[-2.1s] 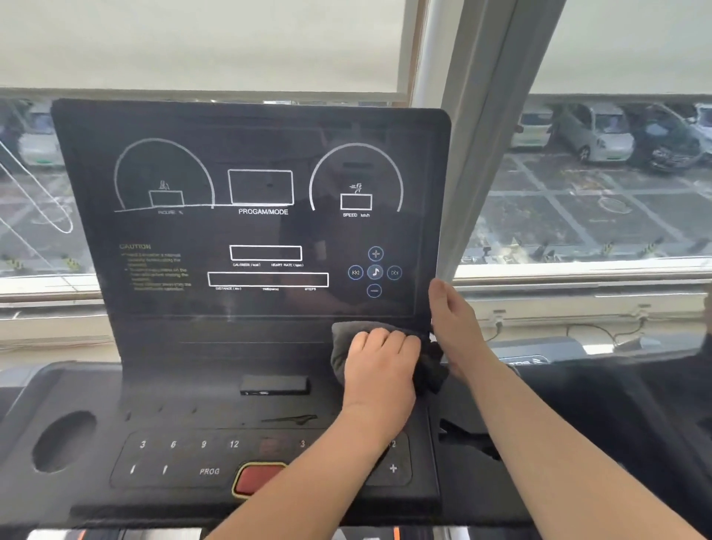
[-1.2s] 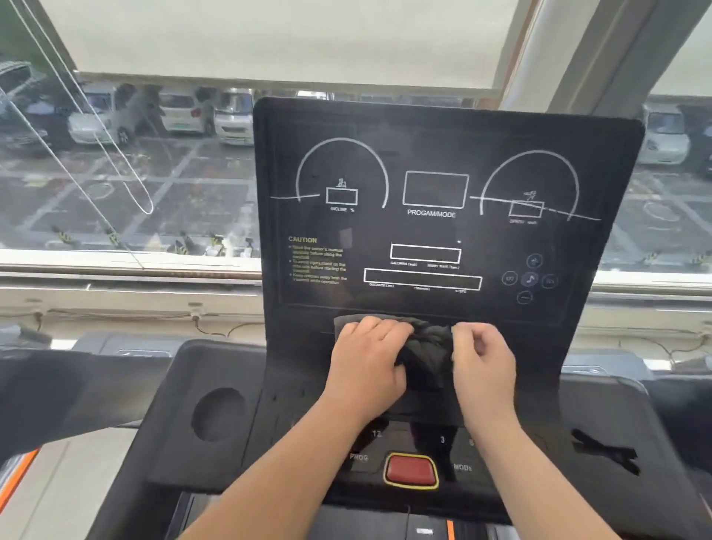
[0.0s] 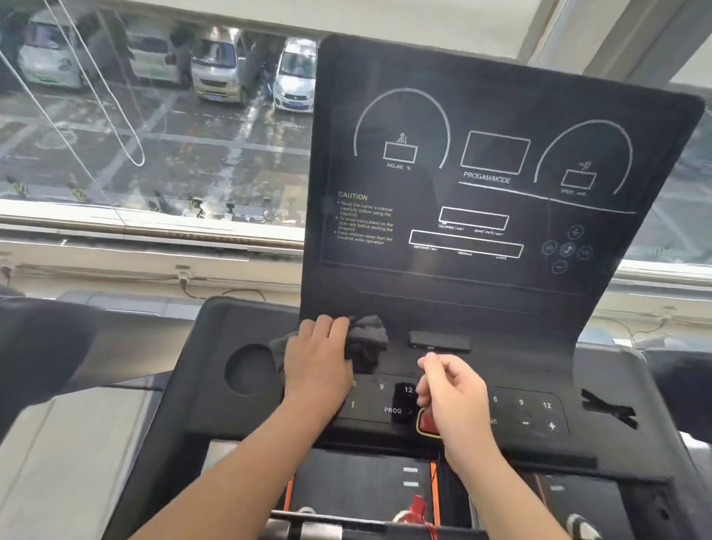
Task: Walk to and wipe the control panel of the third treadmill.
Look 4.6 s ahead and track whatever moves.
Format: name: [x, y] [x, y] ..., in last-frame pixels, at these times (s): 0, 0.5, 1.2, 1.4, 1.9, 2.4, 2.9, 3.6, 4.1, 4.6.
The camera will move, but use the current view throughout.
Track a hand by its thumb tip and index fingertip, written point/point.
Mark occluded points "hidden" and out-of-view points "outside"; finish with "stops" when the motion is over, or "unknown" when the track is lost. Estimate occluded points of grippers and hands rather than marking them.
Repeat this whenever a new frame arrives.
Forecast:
dark gray rag: [339, 343] [343, 362] [341, 401] [335, 354] [344, 381] [342, 389] [346, 391] [410, 382] [453, 383] [427, 384]
left hand: [343, 369]/[341, 335] [342, 395]/[342, 361] [279, 378]/[281, 374] [278, 377]/[280, 375] [278, 375]/[279, 372] [273, 372]/[277, 361] [265, 367]/[276, 357] [308, 358]/[312, 355] stops
right hand: [429, 360]/[417, 371] [431, 390]/[419, 403] [313, 444]/[349, 404] [313, 379]/[325, 333] [336, 412]/[340, 377] [338, 421]/[341, 390] [345, 420]/[346, 390] [396, 400]/[412, 398] [440, 399]/[461, 407] [421, 402]/[435, 394]

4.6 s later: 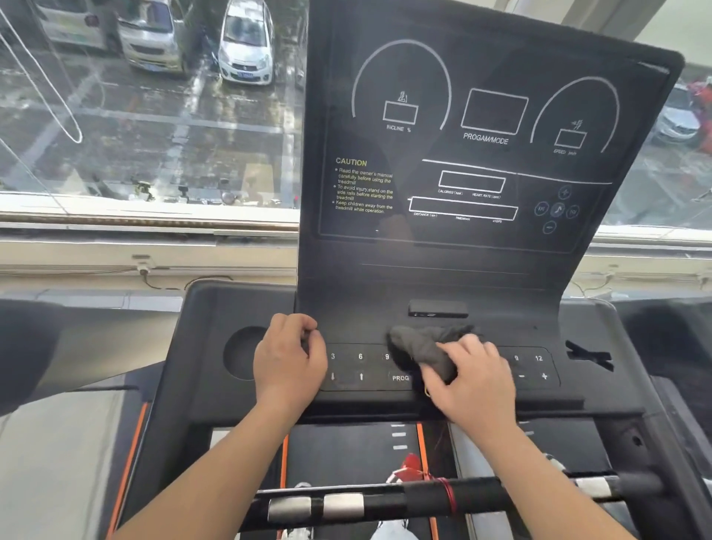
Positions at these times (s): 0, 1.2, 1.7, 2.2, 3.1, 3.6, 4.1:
dark gray rag: [432, 350] [534, 324] [532, 348] [545, 360] [574, 377] [575, 380] [566, 398]
left hand: [311, 335]/[315, 331] [494, 341]/[501, 331] [504, 345]/[511, 334] [521, 378]/[531, 347] [564, 399]/[564, 368] [564, 394]/[568, 372] [559, 427]/[564, 400]
right hand: [428, 366]/[440, 358] [533, 342]/[538, 329] [525, 369]/[533, 357] [522, 378]/[533, 366] [570, 296]/[557, 316] [565, 294]/[552, 302] [559, 294]/[549, 304]

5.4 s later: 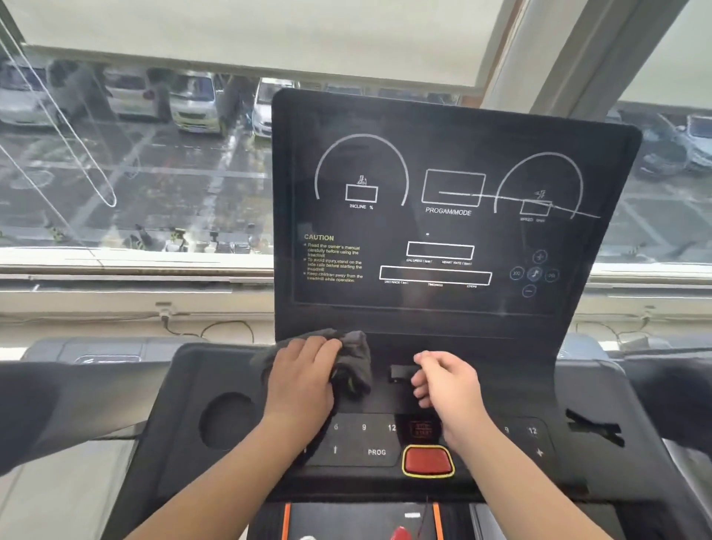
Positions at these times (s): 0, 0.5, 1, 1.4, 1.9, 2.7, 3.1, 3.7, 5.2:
dark gray rag: [332, 361] [292, 366] [353, 396] [364, 401] [495, 443] [543, 399] [591, 494] [534, 332] [368, 360]
left hand: [316, 382]/[333, 352] [271, 388]/[292, 357] [366, 415]/[361, 390] [359, 431]/[358, 408] [479, 450]/[479, 430] [544, 427]/[552, 396] [567, 493]/[583, 470] [527, 355]/[546, 336] [357, 384]/[359, 360]
right hand: [425, 362]/[414, 362] [418, 339]/[403, 352] [450, 362]/[432, 376] [492, 376]/[488, 374] [567, 384]/[551, 408] [583, 379]/[551, 387] [569, 385]/[553, 390] [564, 345]/[546, 341] [540, 347]/[546, 343]

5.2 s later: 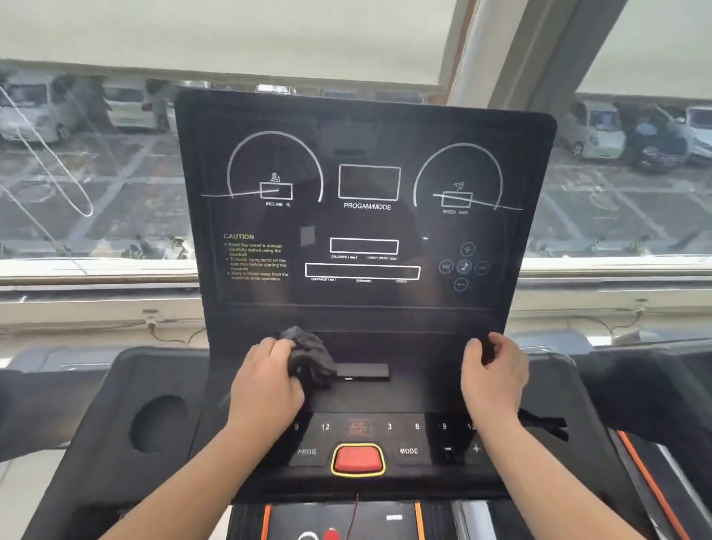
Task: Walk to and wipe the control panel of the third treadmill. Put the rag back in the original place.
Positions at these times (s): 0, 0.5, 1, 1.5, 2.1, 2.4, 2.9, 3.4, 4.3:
dark gray rag: [300, 359] [458, 381] [505, 483] outside hidden hidden hidden hidden hidden
left hand: [288, 383]/[292, 359] [466, 390]/[476, 372] [490, 495]/[488, 474] outside unknown
right hand: [475, 341]/[486, 336] [512, 359]/[492, 355] [511, 391]/[503, 374] outside unknown

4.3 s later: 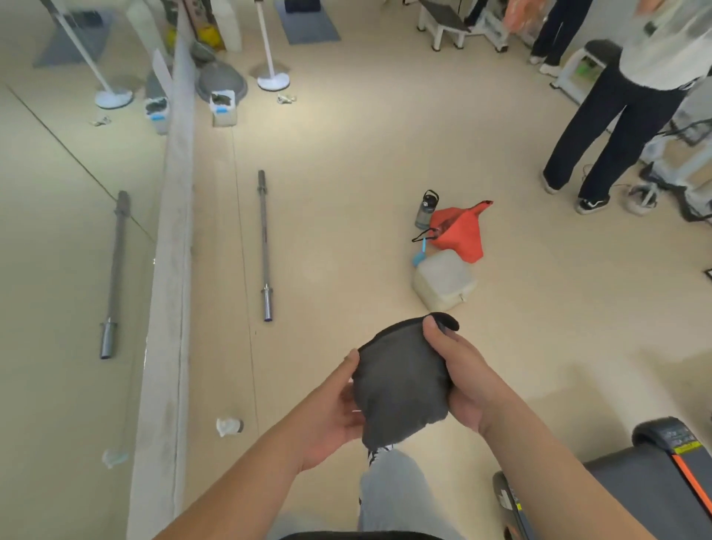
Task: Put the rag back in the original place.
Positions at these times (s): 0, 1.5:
dark gray rag: [403, 379] [449, 261]
left hand: [361, 351]/[382, 371] [447, 249]/[448, 248]
right hand: [423, 318]/[402, 330] [458, 262]/[460, 264]

